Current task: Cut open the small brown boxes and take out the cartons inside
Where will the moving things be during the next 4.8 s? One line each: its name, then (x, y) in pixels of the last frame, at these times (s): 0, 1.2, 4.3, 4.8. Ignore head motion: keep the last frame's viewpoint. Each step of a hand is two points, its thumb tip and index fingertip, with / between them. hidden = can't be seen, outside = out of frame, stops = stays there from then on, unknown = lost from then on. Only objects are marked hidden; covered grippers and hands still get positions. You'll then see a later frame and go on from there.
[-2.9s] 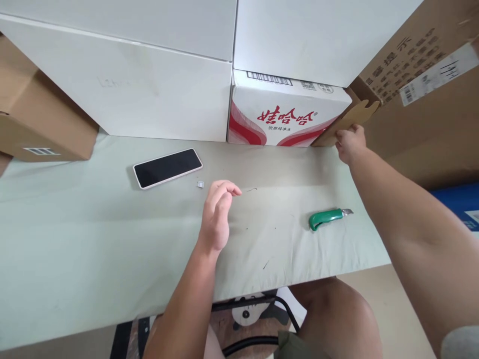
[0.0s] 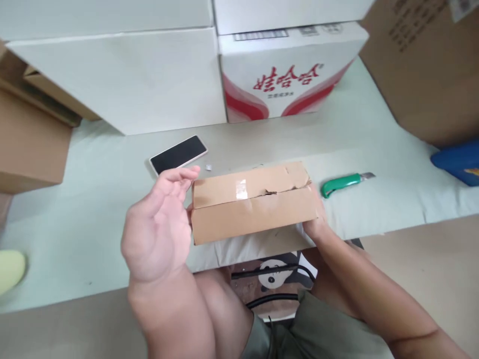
small brown cardboard box: (254, 202) (289, 189) (312, 191) (306, 191)
green utility knife: (344, 183) hidden hidden (411, 237)
left hand: (162, 183)/(193, 182) (253, 196)/(254, 181) (280, 206)/(275, 192) (272, 206)/(274, 192)

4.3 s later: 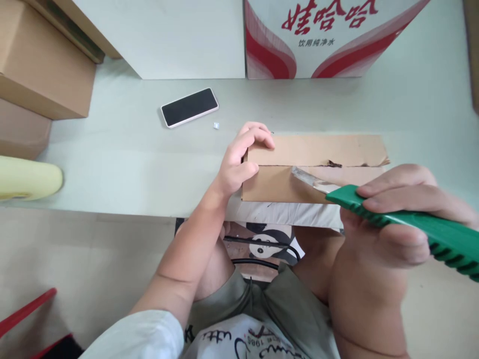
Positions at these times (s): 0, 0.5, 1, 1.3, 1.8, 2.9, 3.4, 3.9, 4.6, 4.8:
green utility knife: hidden (409, 220) (417, 220) (421, 219) (442, 228) hidden (400, 162) stops
left hand: (265, 165)/(268, 154) (259, 167)/(266, 154) (260, 167)/(265, 152) (259, 167)/(267, 153) (257, 166)/(266, 153) (260, 153)/(263, 147) (259, 131)/(242, 157) (260, 163)/(261, 178) (224, 151)/(223, 172) (241, 145)/(229, 168)

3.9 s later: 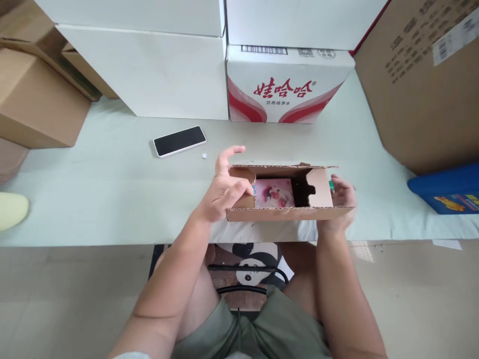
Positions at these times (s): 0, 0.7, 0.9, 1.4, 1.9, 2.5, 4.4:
small brown cardboard box: (286, 192) (281, 190) (283, 191) (291, 213) (273, 227) (275, 219) (284, 226)
pink printed carton: (274, 193) (274, 193) (274, 193) (274, 193) (265, 216) hidden (333, 133)
left hand: (243, 189)/(245, 200) (216, 182)/(214, 197) (229, 177)/(219, 193) (238, 223)/(253, 191) (242, 238)/(254, 197) (242, 230)/(256, 194) (259, 216)/(256, 173)
right hand: (347, 192)/(330, 184) (353, 223)/(297, 201) (353, 224)/(302, 202) (361, 243)/(337, 233) (282, 231)/(272, 226) (271, 217)/(241, 218) (330, 145)/(345, 114)

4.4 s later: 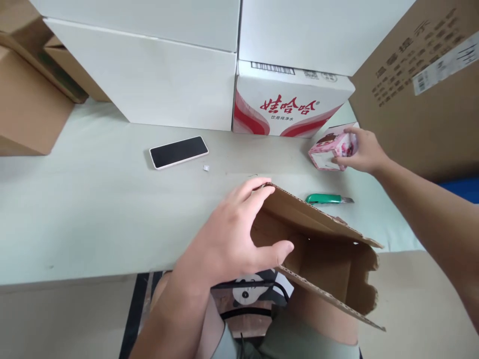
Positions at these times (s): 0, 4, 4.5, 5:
small brown cardboard box: (318, 254) (402, 138) (376, 100) (332, 104)
pink printed carton: (332, 149) (341, 111) hidden hidden
left hand: (288, 243)/(277, 192) (246, 185)/(255, 187) (260, 183)/(258, 191) (239, 190)/(253, 194)
right hand: (332, 160)/(345, 132) (355, 163)/(425, 158) (335, 135)/(390, 118) (327, 155)/(358, 126)

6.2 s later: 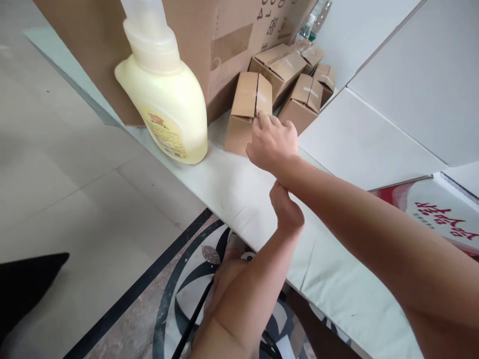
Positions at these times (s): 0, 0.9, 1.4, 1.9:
small brown cardboard box: (249, 110) (328, 234) (342, 257) (332, 251)
left hand: (286, 182)/(294, 191) (365, 216)/(354, 216) (417, 248)/(402, 243) (415, 250)/(404, 244)
right hand: (248, 140)/(250, 126) (375, 296)/(386, 273) (446, 322)/(427, 302) (429, 326)/(422, 303)

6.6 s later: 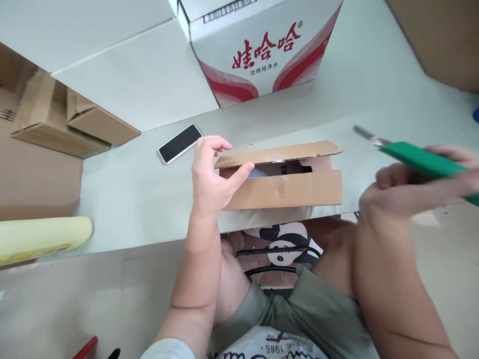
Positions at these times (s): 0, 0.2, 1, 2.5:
small brown cardboard box: (281, 177) (281, 179) (281, 179) (275, 198)
green utility knife: hidden (376, 156) (339, 139) hidden
left hand: (252, 163)/(230, 152) (225, 159)/(211, 165) (223, 211)/(243, 188) (213, 249)/(213, 227)

